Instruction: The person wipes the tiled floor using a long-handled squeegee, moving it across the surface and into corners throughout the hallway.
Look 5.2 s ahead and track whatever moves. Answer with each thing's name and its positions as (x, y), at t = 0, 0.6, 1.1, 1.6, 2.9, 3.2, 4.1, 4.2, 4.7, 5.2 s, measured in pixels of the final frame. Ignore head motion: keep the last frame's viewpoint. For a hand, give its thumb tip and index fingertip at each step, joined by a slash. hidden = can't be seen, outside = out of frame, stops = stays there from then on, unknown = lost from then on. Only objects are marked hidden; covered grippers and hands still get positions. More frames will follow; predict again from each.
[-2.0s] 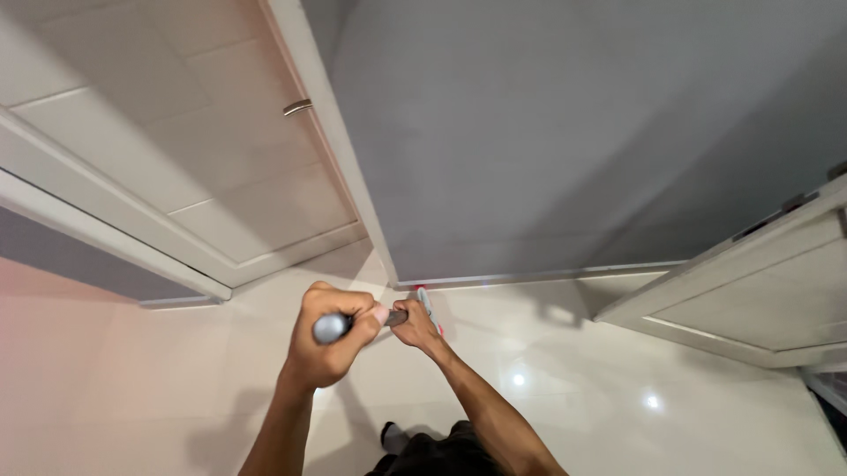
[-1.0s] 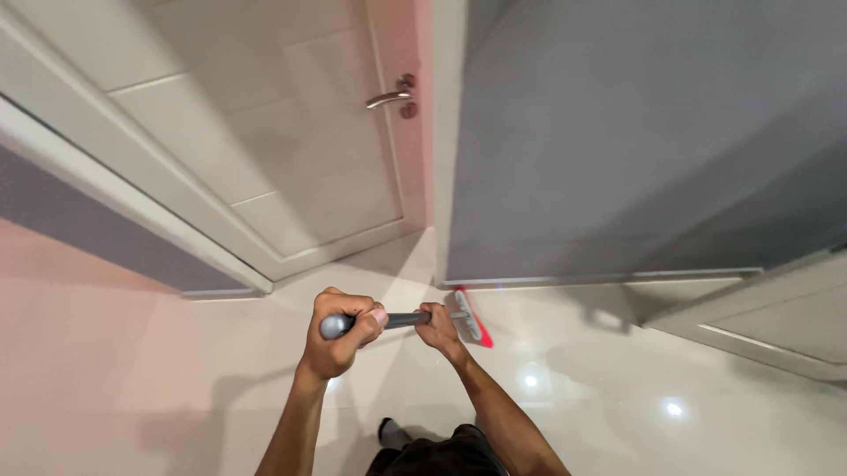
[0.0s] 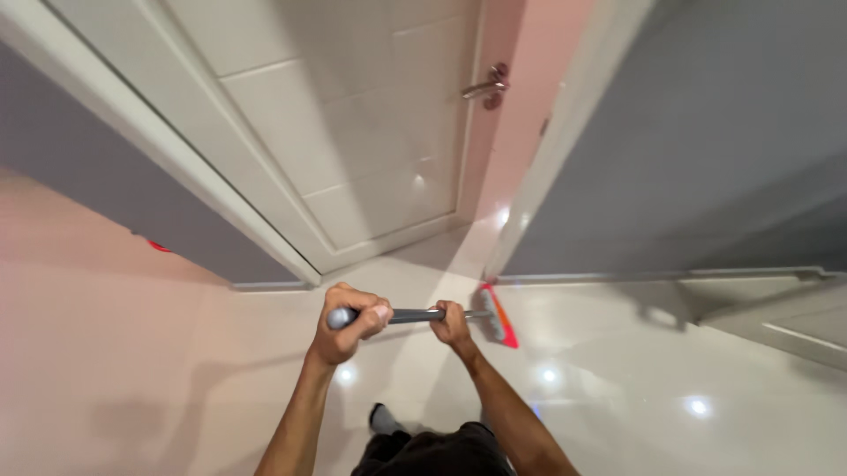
long-handled squeegee with gray pole and red head: (423, 315) (353, 312) (230, 316) (239, 312) (88, 340) outside outside outside outside outside
left hand: (378, 312)/(354, 335) (233, 309)/(213, 333) (119, 314)/(90, 335) (85, 314)/(61, 335) outside outside outside outside outside outside
right hand: (434, 312)/(440, 320) (394, 307)/(401, 316) (282, 316)/(291, 323) (305, 306)/(313, 313) (183, 332)/(186, 339) (81, 326)/(87, 334) (67, 338)/(74, 344) (39, 336)/(43, 344) outside (5, 332)/(8, 344)

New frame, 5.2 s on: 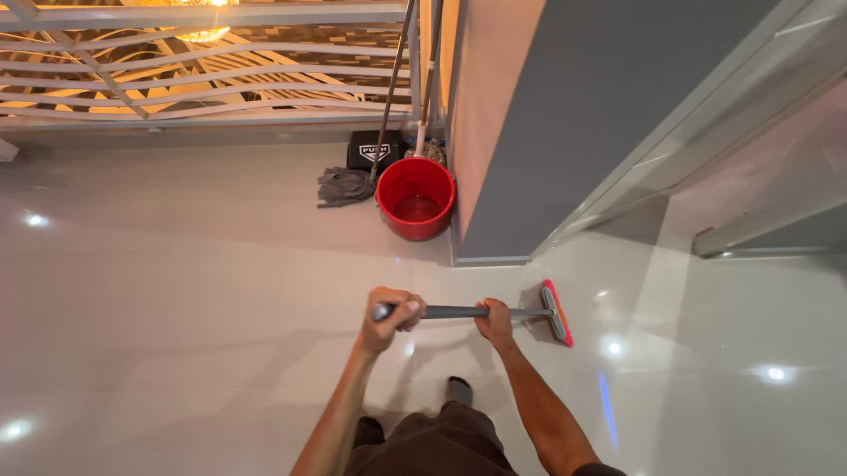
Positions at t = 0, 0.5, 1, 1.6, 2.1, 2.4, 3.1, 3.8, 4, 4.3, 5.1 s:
long-handled squeegee with gray pole and red head: (464, 312) (298, 300) (358, 306) (135, 266) (165, 278) (153, 269) outside outside outside outside outside
left hand: (416, 302)/(393, 322) (205, 291)/(176, 321) (262, 292)/(242, 311) outside outside outside outside outside outside outside outside
right hand: (476, 301)/(488, 313) (325, 291)/(343, 302) (389, 302)/(402, 308) (221, 272)/(229, 280) (251, 282)/(259, 291) (237, 273)/(244, 283) (80, 238)/(86, 246) (70, 227)/(76, 237) outside (2, 199)/(12, 208) outside

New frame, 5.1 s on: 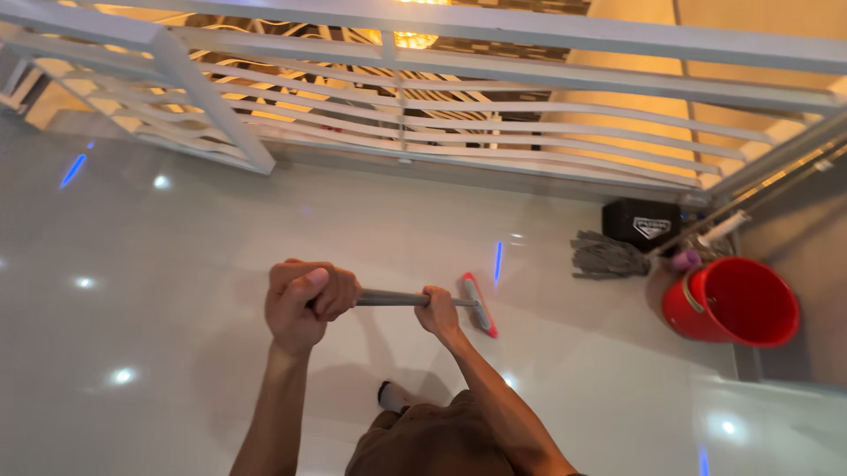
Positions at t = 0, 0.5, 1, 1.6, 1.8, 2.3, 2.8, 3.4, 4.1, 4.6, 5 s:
long-handled squeegee with gray pole and red head: (405, 299) (410, 270) (311, 273) (268, 245) (275, 251) (113, 286) (195, 236) (73, 238) (90, 205) outside outside
left hand: (318, 271)/(307, 310) (291, 251)/(296, 283) (171, 252)/(180, 285) (93, 255)/(120, 284) (131, 264)/(156, 287) outside outside/(34, 271) outside outside outside outside
right hand: (421, 292)/(428, 302) (435, 267)/(442, 275) (347, 268)/(355, 277) (320, 247)/(323, 247) (318, 249)/(322, 248) (193, 287)/(200, 289) (260, 237)/(267, 238) (166, 246)/(171, 247) (169, 213)/(175, 214) (43, 226)/(45, 222) (94, 197)/(102, 198)

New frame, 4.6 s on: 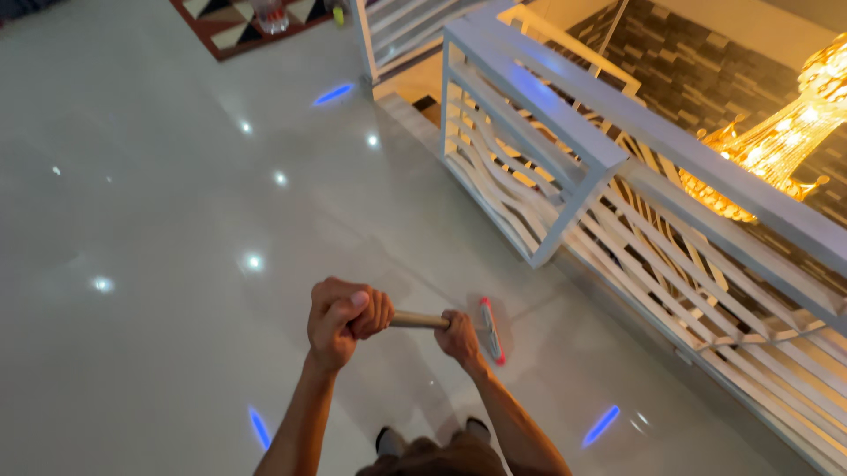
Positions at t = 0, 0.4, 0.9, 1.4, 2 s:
long-handled squeegee with gray pole and red head: (425, 321) (460, 294) (368, 236) (344, 194) (272, 164)
left hand: (360, 295)/(348, 330) (375, 236)/(372, 265) (280, 167)/(277, 200) (232, 132)/(236, 160) (166, 81)/(166, 112)
right hand: (440, 322)/(444, 320) (481, 308)/(484, 312) (395, 259)/(398, 263) (379, 221)/(382, 223) (315, 198)/(320, 202)

